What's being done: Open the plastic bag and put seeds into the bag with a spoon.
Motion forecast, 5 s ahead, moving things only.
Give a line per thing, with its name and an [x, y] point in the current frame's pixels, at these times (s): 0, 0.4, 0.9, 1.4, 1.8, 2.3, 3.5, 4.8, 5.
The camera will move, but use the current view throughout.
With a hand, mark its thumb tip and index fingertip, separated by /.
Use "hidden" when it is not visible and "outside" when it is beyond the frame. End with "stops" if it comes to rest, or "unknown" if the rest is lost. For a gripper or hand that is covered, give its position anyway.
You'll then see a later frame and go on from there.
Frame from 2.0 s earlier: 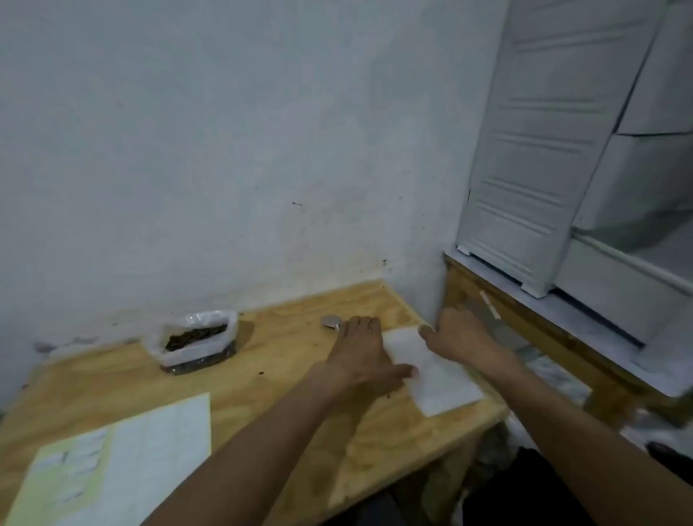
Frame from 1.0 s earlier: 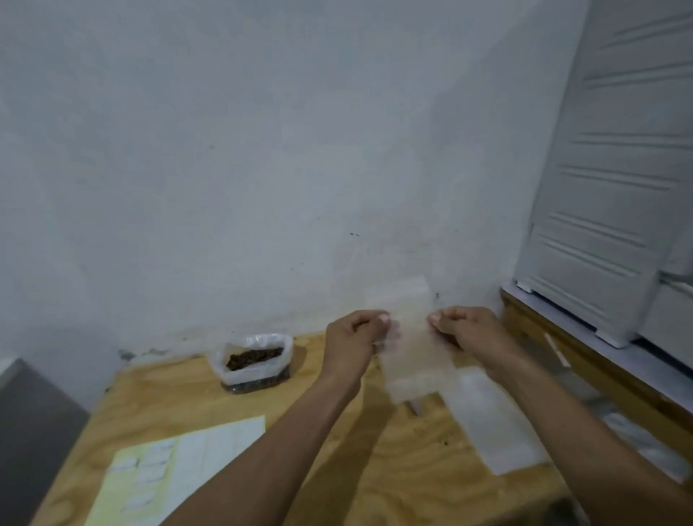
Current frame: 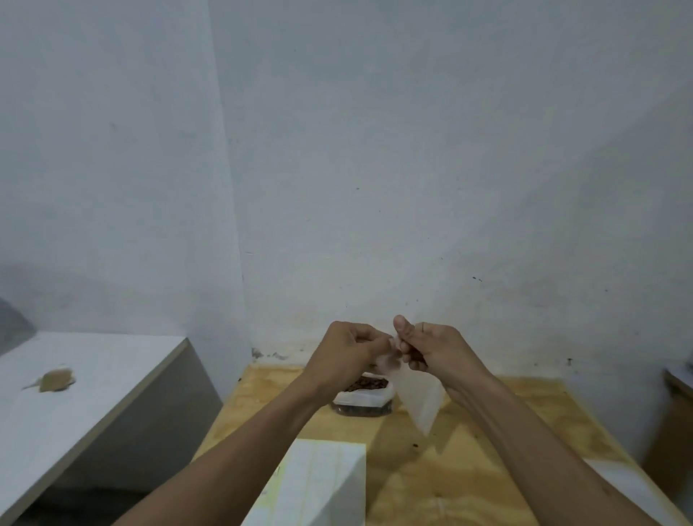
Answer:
clear plastic zip bag: [416, 388] [409, 397] [373, 370] [387, 374] [385, 378] [392, 390] [310, 412] [314, 410] [303, 399]
metal spoon: [543, 457] [543, 457] [543, 457] [543, 457] [543, 457] [520, 430] [393, 374] [390, 378] [391, 366]
left hand: [390, 344]/[395, 350] [361, 341]/[356, 361] [390, 404]/[385, 316] [400, 402]/[392, 335] [415, 391]/[388, 337] [427, 399]/[398, 346] [352, 375]/[326, 373] [357, 375]/[334, 364] [341, 375]/[317, 353]
right hand: [392, 317]/[400, 346] [387, 346]/[391, 358] [397, 368]/[406, 371] [393, 366]/[405, 377] [449, 353]/[444, 354] [525, 441]/[519, 443] [419, 367]/[413, 385] [419, 372]/[412, 392] [427, 359]/[420, 374]

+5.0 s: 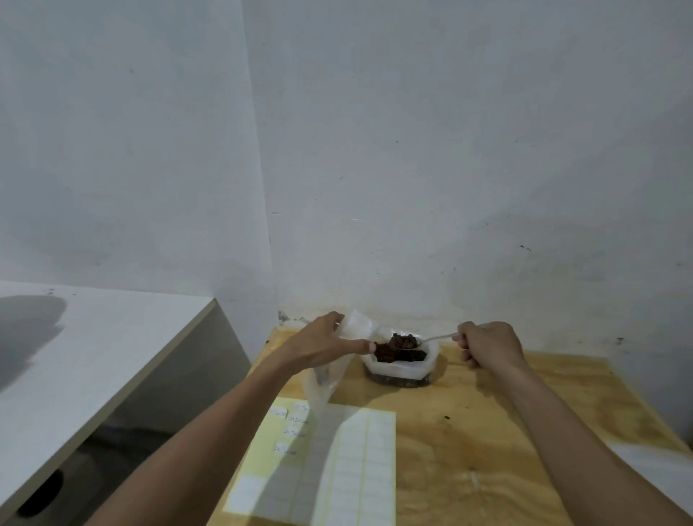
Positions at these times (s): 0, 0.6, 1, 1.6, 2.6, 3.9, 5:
clear plastic zip bag: [334, 364] [332, 373] [352, 377] [328, 371] [349, 357] [406, 360] [385, 355]
metal spoon: [435, 338] [407, 297] [431, 346] [429, 320] [431, 346] hidden [420, 378]
left hand: [373, 343]/[347, 319] [376, 353]/[351, 320] [399, 350]/[372, 335] [369, 358]/[344, 314] [377, 325]/[358, 328] [399, 302]/[401, 309] [379, 302]/[382, 319]
right hand: [465, 330]/[457, 346] [427, 272]/[431, 300] [445, 337]/[451, 364] [458, 310]/[451, 327] [440, 339]/[436, 344] [411, 306]/[416, 310] [422, 317]/[439, 336]

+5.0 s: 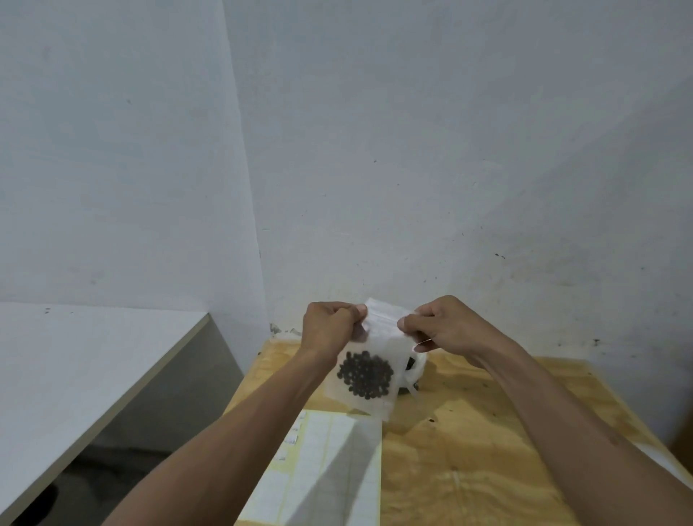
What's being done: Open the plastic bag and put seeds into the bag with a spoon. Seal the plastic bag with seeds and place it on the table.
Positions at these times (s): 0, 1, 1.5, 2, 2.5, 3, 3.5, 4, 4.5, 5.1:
clear plastic zip bag: [370, 361] [308, 365] [308, 363] [312, 370] stops
clear plastic zip bag: [633, 464] [633, 464] [633, 464] [633, 464] [633, 464] outside [671, 465] [509, 309] [451, 335] [448, 344]
left hand: [362, 309]/[364, 325] [304, 364]/[293, 359] [299, 363]/[290, 360] [373, 334]/[368, 324] [645, 489]/[584, 433] [652, 524]/[581, 431] [607, 426]/[583, 422] [476, 293]/[480, 289] [448, 315]/[440, 320] [414, 306]/[417, 326]
right hand: [401, 322]/[417, 340] [324, 363]/[333, 361] [319, 367]/[320, 365] [434, 318]/[432, 312] [670, 472]/outside outside [686, 459]/[687, 463] [525, 276]/[515, 299] [445, 283]/[457, 313] [449, 325]/[458, 336]

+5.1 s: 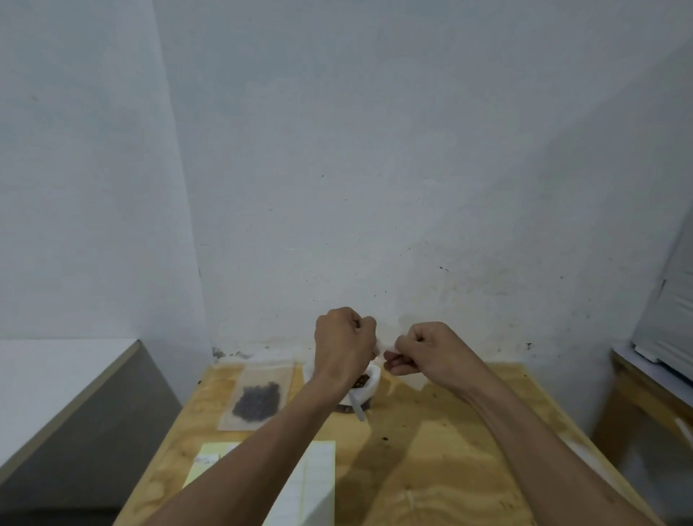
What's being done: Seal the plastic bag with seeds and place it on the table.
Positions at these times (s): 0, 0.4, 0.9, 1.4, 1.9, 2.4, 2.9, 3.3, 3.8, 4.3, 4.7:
clear plastic zip bag: [396, 362] [387, 348] [381, 354] [368, 364] [283, 395] [302, 402] [279, 400] [282, 403] [300, 403] [282, 392] [286, 398]
metal spoon: [356, 406] [356, 406] [356, 406] [356, 406] [356, 406] [377, 372] [381, 353] [359, 334] [384, 372] [387, 356] [357, 331]
left hand: [363, 323]/[367, 343] [393, 395]/[384, 296] [385, 394]/[384, 305] [389, 385]/[376, 333] [336, 364]/[306, 353] [342, 366]/[320, 379] [330, 375]/[307, 349] [333, 382]/[311, 353] [347, 371]/[323, 368] [332, 365]/[308, 351] [339, 377]/[312, 350]
right hand: [398, 340]/[406, 351] [400, 342]/[391, 355] [397, 341]/[404, 354] [368, 358]/[370, 351] [357, 432]/[336, 393] [396, 354]/[403, 383] [412, 338]/[402, 355] [380, 309]/[378, 336] [404, 340]/[411, 367] [417, 339]/[406, 358] [381, 303]/[379, 327]

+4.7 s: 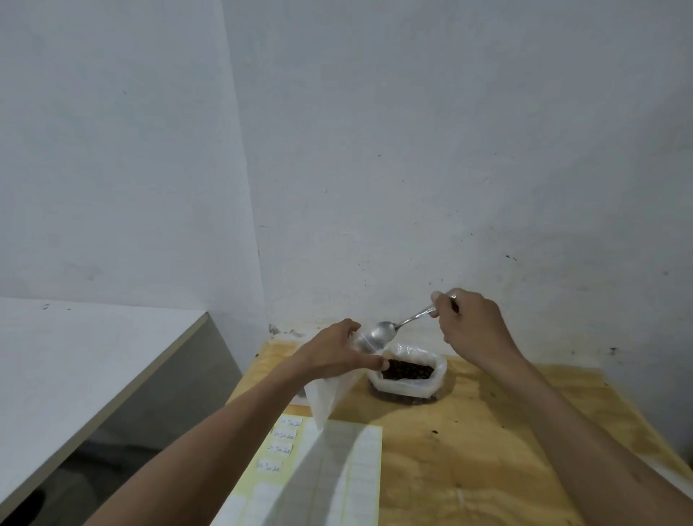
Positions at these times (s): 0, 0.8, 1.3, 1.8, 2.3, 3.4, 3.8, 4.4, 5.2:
clear plastic zip bag: [336, 380] [354, 381] [331, 372] [320, 381] [336, 333] [394, 376] [379, 385] [364, 338] [296, 368]
metal spoon: [410, 319] [444, 362] [431, 317] [403, 322] [425, 373] [422, 392] [421, 399] stops
left hand: [389, 364]/[363, 334] [401, 348]/[371, 340] [380, 349]/[358, 339] [368, 355]/[343, 346] [344, 298]/[349, 315] [379, 318]/[382, 322] [371, 327]/[375, 328] [351, 304]/[342, 317] [282, 369]/[272, 367]
right hand: [438, 291]/[434, 316] [475, 354]/[472, 378] [469, 303]/[457, 323] [431, 300]/[426, 322] [435, 392]/[431, 384] [392, 317]/[399, 311] [397, 333]/[421, 346] [380, 335]/[380, 347] [309, 371]/[322, 381]

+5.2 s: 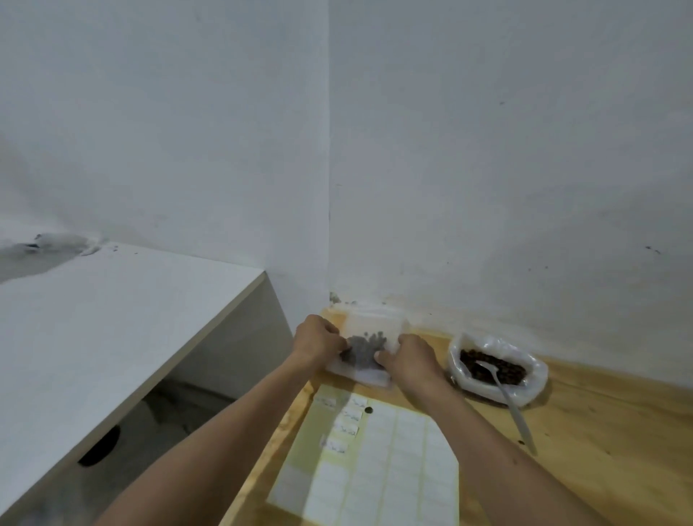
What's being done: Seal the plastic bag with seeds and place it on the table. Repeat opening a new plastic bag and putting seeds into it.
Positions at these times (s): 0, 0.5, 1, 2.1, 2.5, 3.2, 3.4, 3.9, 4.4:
clear plastic zip bag: [366, 347] [376, 348] [383, 352] stops
clear plastic zip bag: outside outside outside outside outside [578, 399] [572, 401] [553, 394] [557, 349]
left hand: [346, 344]/[338, 342] [356, 341]/[348, 341] [392, 322]/[375, 309] outside outside [576, 353]/[571, 364] [527, 341]/[519, 371] [552, 352]/[559, 387] [562, 393]/[561, 300]
right hand: [378, 351]/[393, 364] [389, 348]/[406, 360] [435, 316]/[444, 305] outside outside [566, 324]/[578, 367] [550, 334]/[562, 367] [561, 353]/[566, 363] [624, 356]/[586, 348]

